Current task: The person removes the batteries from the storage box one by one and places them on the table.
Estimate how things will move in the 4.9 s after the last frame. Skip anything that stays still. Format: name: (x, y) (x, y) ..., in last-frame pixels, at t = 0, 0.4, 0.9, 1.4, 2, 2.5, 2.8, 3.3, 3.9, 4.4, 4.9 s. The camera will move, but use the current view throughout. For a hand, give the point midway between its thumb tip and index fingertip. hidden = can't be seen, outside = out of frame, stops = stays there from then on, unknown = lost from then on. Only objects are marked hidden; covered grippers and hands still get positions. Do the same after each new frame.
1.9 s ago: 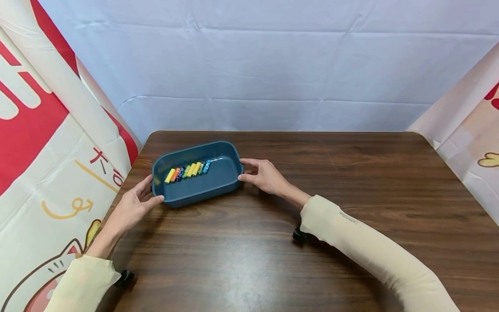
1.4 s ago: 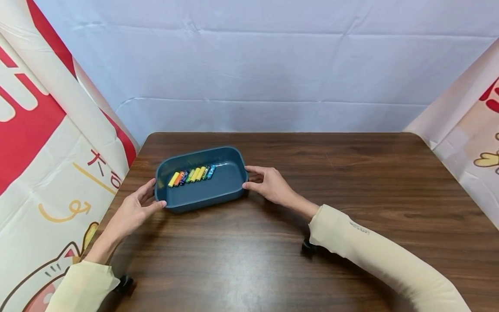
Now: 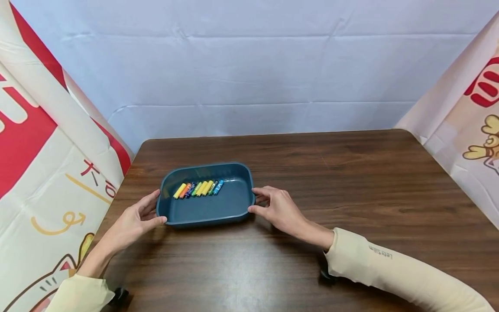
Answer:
right hand: (256, 199) (255, 203) (257, 206) (257, 206) (257, 206) (254, 193) (244, 185) (230, 182) (227, 185) (226, 199) (226, 199)

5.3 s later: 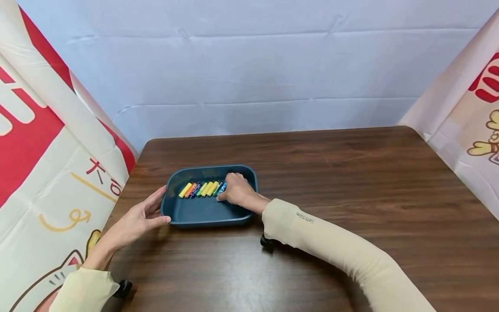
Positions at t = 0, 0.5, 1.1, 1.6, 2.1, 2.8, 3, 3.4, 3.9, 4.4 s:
light blue battery: (222, 188) (223, 189) (223, 188) (223, 187) (222, 187) (230, 169) (245, 160) (270, 164) (273, 183) (273, 183)
right hand: (228, 197) (228, 197) (226, 191) (226, 190) (226, 188) (234, 172) (249, 165) (274, 168) (278, 184) (278, 185)

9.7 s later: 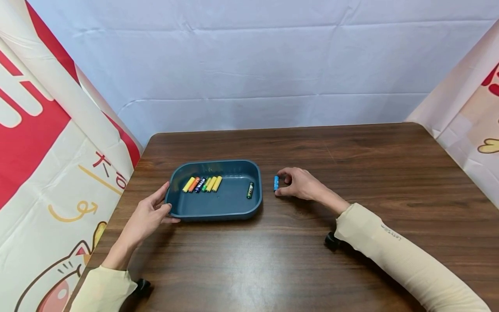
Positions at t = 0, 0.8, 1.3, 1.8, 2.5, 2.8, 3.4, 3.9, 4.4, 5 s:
left hand: (177, 193) (176, 193) (176, 193) (177, 192) (177, 191) (176, 187) (203, 184) (234, 183) (257, 185) (258, 188)
right hand: (282, 183) (282, 179) (276, 176) (277, 176) (264, 189) stops

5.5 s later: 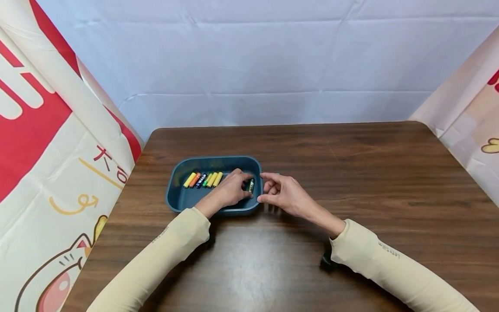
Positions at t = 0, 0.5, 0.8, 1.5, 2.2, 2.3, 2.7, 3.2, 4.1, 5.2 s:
black and green battery: (251, 185) (251, 186) (249, 183) (217, 163) (163, 155) (160, 157) (162, 165) (167, 172) (170, 172) (166, 171)
left hand: (260, 186) (259, 186) (258, 185) (225, 166) (171, 158) (169, 160) (170, 167) (175, 174) stops

